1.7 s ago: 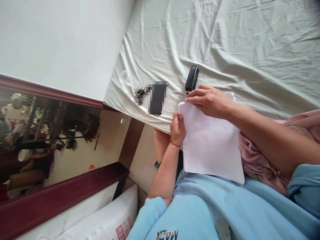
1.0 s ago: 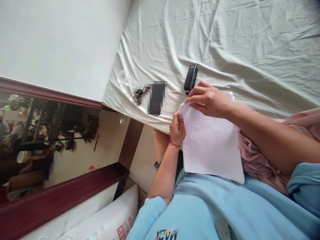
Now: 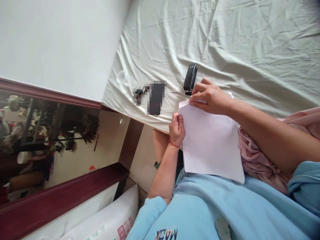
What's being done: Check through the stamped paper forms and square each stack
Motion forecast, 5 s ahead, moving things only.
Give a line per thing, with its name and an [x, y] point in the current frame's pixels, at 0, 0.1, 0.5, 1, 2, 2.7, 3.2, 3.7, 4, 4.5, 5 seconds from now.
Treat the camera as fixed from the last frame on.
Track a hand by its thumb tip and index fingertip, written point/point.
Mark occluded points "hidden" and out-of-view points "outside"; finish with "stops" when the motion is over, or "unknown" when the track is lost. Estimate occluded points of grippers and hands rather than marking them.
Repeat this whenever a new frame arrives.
stack of white paper sheets: [210, 139] [210, 139] [210, 139] [211, 140] [211, 140] [209, 139] [205, 137] [201, 134] [197, 131] [203, 129] [203, 130]
left hand: [181, 115]/[182, 117] [181, 115]/[182, 118] [180, 116]/[181, 117] [181, 116]/[182, 116] [182, 115]/[184, 116] [180, 110]/[181, 118] [177, 106]/[177, 115] [177, 105]/[178, 111] [178, 103]/[179, 106] [181, 99]/[181, 104] [181, 99]/[182, 104]
right hand: [190, 103]/[189, 105] [190, 101]/[190, 105] [191, 100]/[192, 105] [191, 100]/[193, 106] [191, 100]/[185, 101] [197, 98]/[194, 102] [196, 100]/[193, 102] [198, 96]/[196, 99] [201, 93]/[194, 96] [212, 88]/[208, 92] [203, 87]/[208, 93]

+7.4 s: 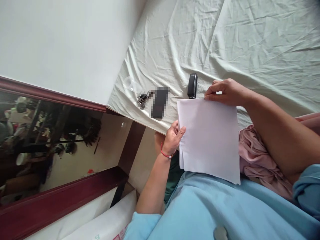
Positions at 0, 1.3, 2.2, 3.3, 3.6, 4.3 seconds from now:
stack of white paper sheets: [209, 139] [207, 130] [205, 128] [199, 118] [202, 110] [204, 111]
left hand: [186, 126]/[186, 120] [189, 127]/[185, 138] [187, 127]/[185, 138] [181, 124]/[181, 124] [178, 125]/[180, 125] [181, 131]/[183, 130]
right hand: [205, 98]/[204, 100] [204, 92]/[207, 92] [208, 84]/[210, 83] [206, 97]/[204, 93] [210, 92]/[207, 86] [210, 89]/[208, 84]

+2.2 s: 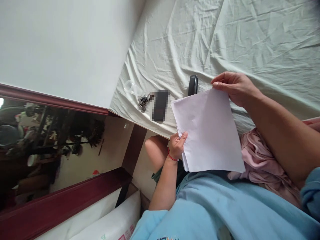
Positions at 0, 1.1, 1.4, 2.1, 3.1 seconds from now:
stack of white paper sheets: [207, 132] [201, 121] [203, 113] [205, 114] [205, 115]
left hand: [189, 131]/[187, 142] [182, 128]/[183, 128] [180, 129]/[182, 129] [183, 134]/[184, 133] [181, 133]/[178, 130]
right hand: [210, 87]/[212, 86] [207, 100]/[205, 96] [212, 95]/[208, 88] stops

